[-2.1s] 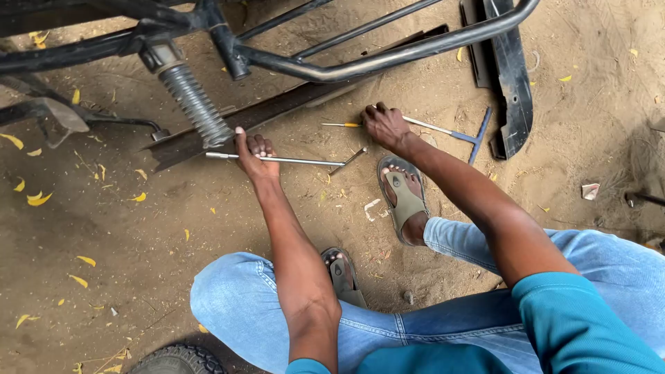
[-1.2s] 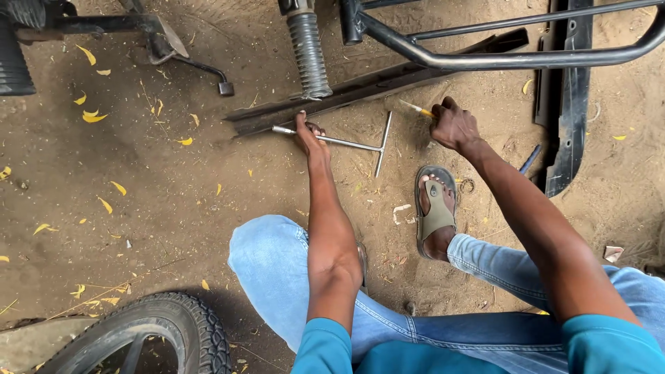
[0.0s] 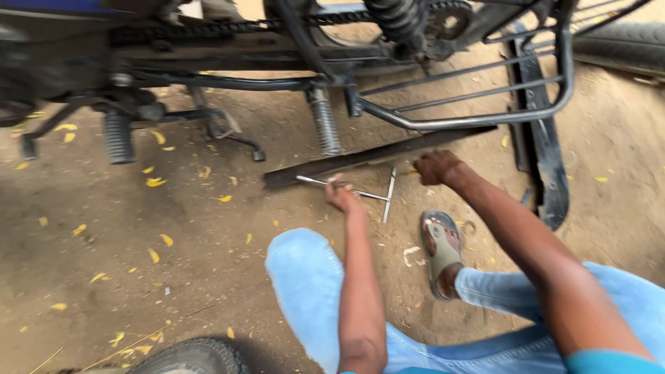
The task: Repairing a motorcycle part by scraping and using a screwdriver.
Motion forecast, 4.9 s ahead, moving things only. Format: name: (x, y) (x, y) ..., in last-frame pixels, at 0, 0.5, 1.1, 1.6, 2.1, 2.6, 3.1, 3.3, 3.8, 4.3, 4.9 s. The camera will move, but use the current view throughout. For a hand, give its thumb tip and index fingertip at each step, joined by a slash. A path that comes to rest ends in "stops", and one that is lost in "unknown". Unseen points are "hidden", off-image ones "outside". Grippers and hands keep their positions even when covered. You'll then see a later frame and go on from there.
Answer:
green and yellow screwdriver: (414, 171) (424, 173) (420, 158) (416, 156) (416, 148) (422, 156) (417, 167) (415, 167) stops
handful of small bolts: hidden (376, 184) (350, 209) (266, 265) (246, 281) (315, 213) hidden hidden hidden hidden hidden
left hand: (336, 177)/(341, 176) (363, 174)/(367, 173) (336, 200)/(339, 200) (241, 266)/(240, 250) (198, 335)/(190, 259) (276, 209)/(292, 195) (270, 188)/(293, 170) (220, 197)/(302, 231) unknown
right hand: (424, 176)/(420, 171) (438, 179)/(439, 175) (426, 161)/(435, 148) (426, 160)/(432, 149) (427, 153)/(434, 141) (434, 159)/(434, 144) (427, 169)/(431, 158) (426, 166)/(430, 156) (426, 172)/(430, 161) stops

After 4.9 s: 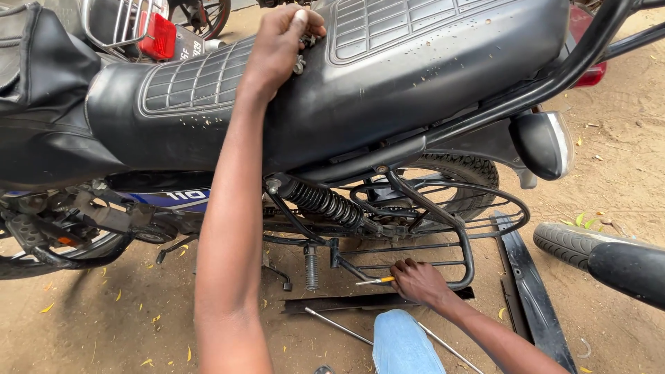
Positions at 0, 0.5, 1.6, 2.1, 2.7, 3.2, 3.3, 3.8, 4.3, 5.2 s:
handful of small bolts: (301, 56) (299, 52) (293, 52) (290, 53) (287, 52) (284, 54) (284, 53) stops
left hand: (304, 12)/(321, 24) (294, 15)/(307, 21) (294, 19)/(292, 11) (287, 31)/(290, 24) (279, 33)/(278, 26) (268, 42)/(273, 36) (264, 37)/(270, 27) (268, 35)/(268, 30) (271, 42)/(268, 39) (265, 45)/(265, 35)

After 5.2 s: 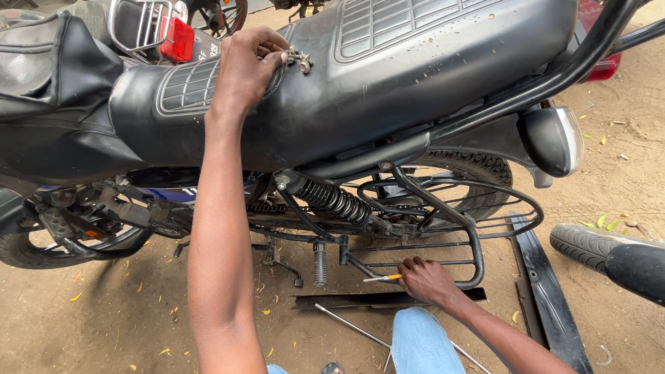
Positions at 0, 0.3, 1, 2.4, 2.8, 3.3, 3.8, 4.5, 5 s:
handful of small bolts: (298, 59) (299, 60) (299, 60) (303, 57) (311, 51) (307, 55) (309, 55) (306, 57) (300, 61)
left hand: (285, 53)/(285, 44) (286, 55)/(288, 46) (285, 55)/(287, 50) (303, 56)/(298, 46) (312, 43)/(309, 41) (307, 50)/(309, 41) (306, 57)/(306, 51) (296, 64)/(300, 51) (260, 67)/(255, 62)

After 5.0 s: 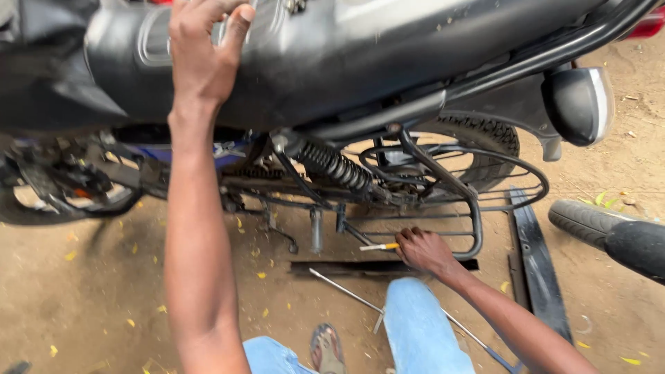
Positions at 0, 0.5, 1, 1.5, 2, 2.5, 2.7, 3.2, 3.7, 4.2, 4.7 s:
green and yellow screwdriver: (390, 246) (381, 253) (401, 218) (404, 227) (409, 225) (403, 280) (407, 289) (385, 283) (387, 350) (415, 262) (410, 271)
rusty metal chain cover: (379, 268) (379, 268) (379, 268) (379, 268) (379, 268) (379, 268) (391, 252) stops
silver T-handle socket wrench: (350, 293) (350, 293) (350, 293) (350, 293) (346, 283) (329, 275) stops
left hand: (250, 12)/(245, 6) (200, 137)/(197, 144) (262, 217)/(260, 209) (319, 261)/(312, 258) (325, 274)/(304, 275) (308, 267)/(311, 270) (300, 256)/(303, 268) (334, 263)/(347, 261) (346, 256)/(354, 245) (380, 268)/(382, 255) (384, 276)/(387, 267)
right hand: (399, 246)/(405, 239) (388, 258)/(393, 249) (407, 220)/(417, 217) (407, 227)/(419, 223) (414, 224)/(423, 222) (414, 294)/(417, 281) (421, 301)/(419, 293) (394, 301)/(394, 293) (382, 362)/(383, 347) (422, 270)/(424, 257) (418, 278)/(420, 263)

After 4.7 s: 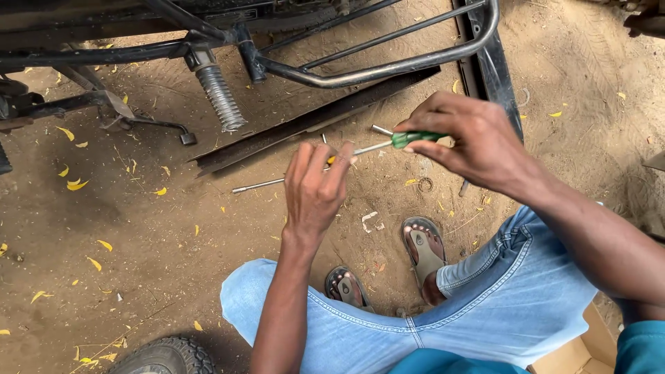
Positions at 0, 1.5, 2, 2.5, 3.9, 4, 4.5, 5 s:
green and yellow screwdriver: (387, 143) (376, 153) (372, 182) (376, 181) (326, 174) (290, 194) (177, 271) (158, 280)
rusty metal chain cover: (317, 119) (317, 119) (317, 119) (312, 129) (39, 327) (28, 340) (49, 316) (73, 303)
left hand: (343, 159)/(348, 146) (355, 162)/(360, 146) (196, 180)/(203, 189) (208, 180)/(211, 182) outside outside outside outside/(35, 290)
right hand: (411, 152)/(404, 130) (392, 156)/(389, 143) (391, 186)/(394, 166) (395, 185)/(394, 165) (360, 172)/(343, 157) (332, 194)/(309, 175) (228, 265)/(208, 252) (217, 276)/(189, 256)

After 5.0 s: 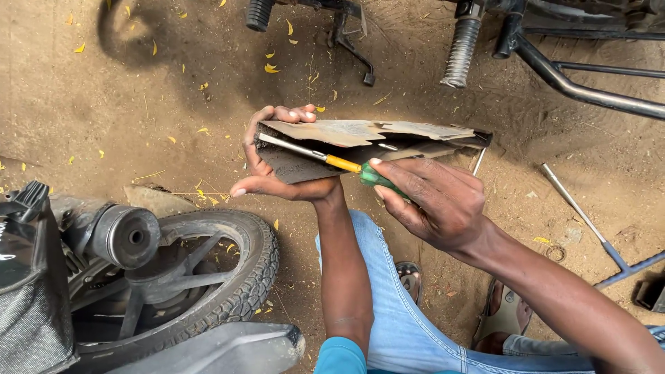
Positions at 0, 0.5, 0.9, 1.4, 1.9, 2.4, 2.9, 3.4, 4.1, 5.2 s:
green and yellow screwdriver: (345, 164) (352, 161) (354, 162) (367, 163) (368, 172) (378, 175) (392, 155) (379, 168) (389, 170) (413, 153)
rusty metal chain cover: (362, 142) (367, 143) (372, 143) (391, 137) (389, 144) (410, 143) (458, 129) (481, 124) (488, 127) (546, 104)
left hand: (235, 203)/(271, 116) (235, 204)/(275, 110) (235, 203)/(280, 116) (226, 194)/(274, 117) (234, 199)/(285, 120) (231, 193)/(279, 127) (223, 188)/(274, 132) (220, 190)/(278, 134) (228, 189)/(286, 129) (227, 172)/(287, 119)
right hand: (378, 191)/(379, 162) (388, 189)/(389, 157) (391, 190)/(386, 159) (400, 192)/(392, 161) (408, 202)/(404, 169) (413, 204)/(405, 172) (429, 175)/(410, 157) (404, 191)/(397, 166) (414, 193)/(407, 174) (437, 174)/(435, 157)

